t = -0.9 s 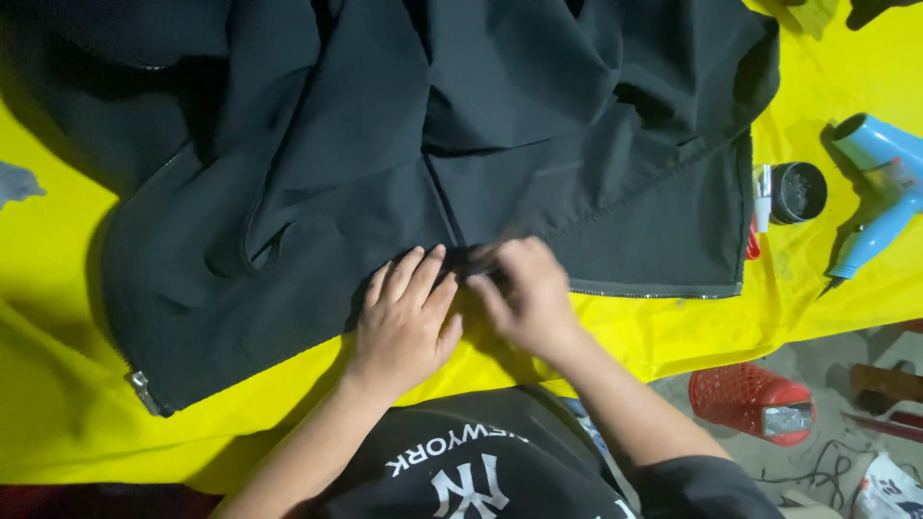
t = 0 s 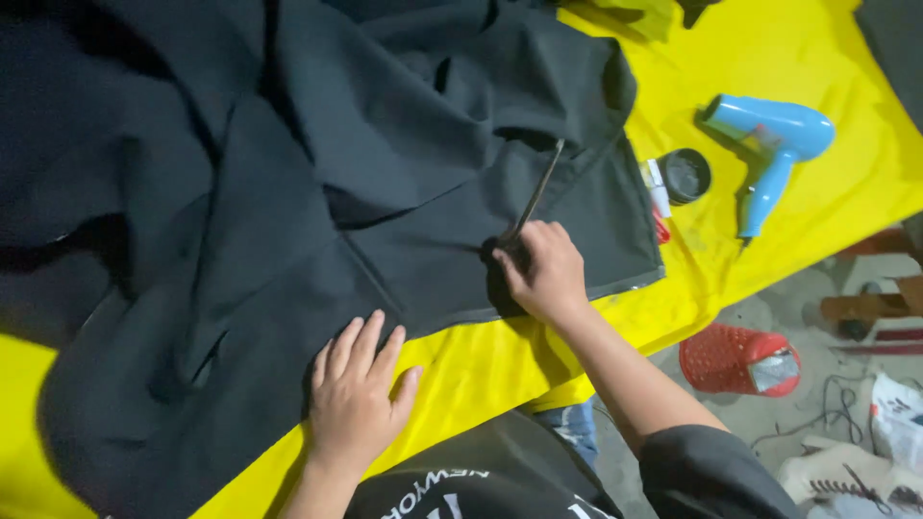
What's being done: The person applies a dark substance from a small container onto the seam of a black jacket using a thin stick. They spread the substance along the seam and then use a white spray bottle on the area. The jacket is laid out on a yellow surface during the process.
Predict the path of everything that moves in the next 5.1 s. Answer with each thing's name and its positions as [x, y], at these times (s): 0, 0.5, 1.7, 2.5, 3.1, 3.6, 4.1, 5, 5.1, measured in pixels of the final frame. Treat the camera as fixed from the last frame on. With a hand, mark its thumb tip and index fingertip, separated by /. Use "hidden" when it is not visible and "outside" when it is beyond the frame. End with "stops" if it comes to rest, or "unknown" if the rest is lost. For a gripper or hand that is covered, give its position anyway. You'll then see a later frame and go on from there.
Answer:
thin long-handled brush stick: [535, 196] [509, 228] [499, 226] [559, 173] [586, 166] [527, 195] [491, 230] [689, 163] [676, 158]
left hand: [422, 374]/[404, 331] [461, 379]/[442, 326] [465, 382]/[444, 329] [460, 387]/[438, 335] [454, 382]/[426, 336] [434, 382]/[418, 341] [406, 399]/[395, 363] [540, 297]/[533, 249] [538, 295]/[530, 248]
right hand: [500, 253]/[515, 248] [476, 278]/[489, 273] [452, 289]/[474, 282] [500, 241]/[520, 240] [531, 220]/[549, 220] [487, 253]/[510, 256] [456, 283]/[474, 277] [617, 183]/[606, 177] [588, 189]/[597, 174]

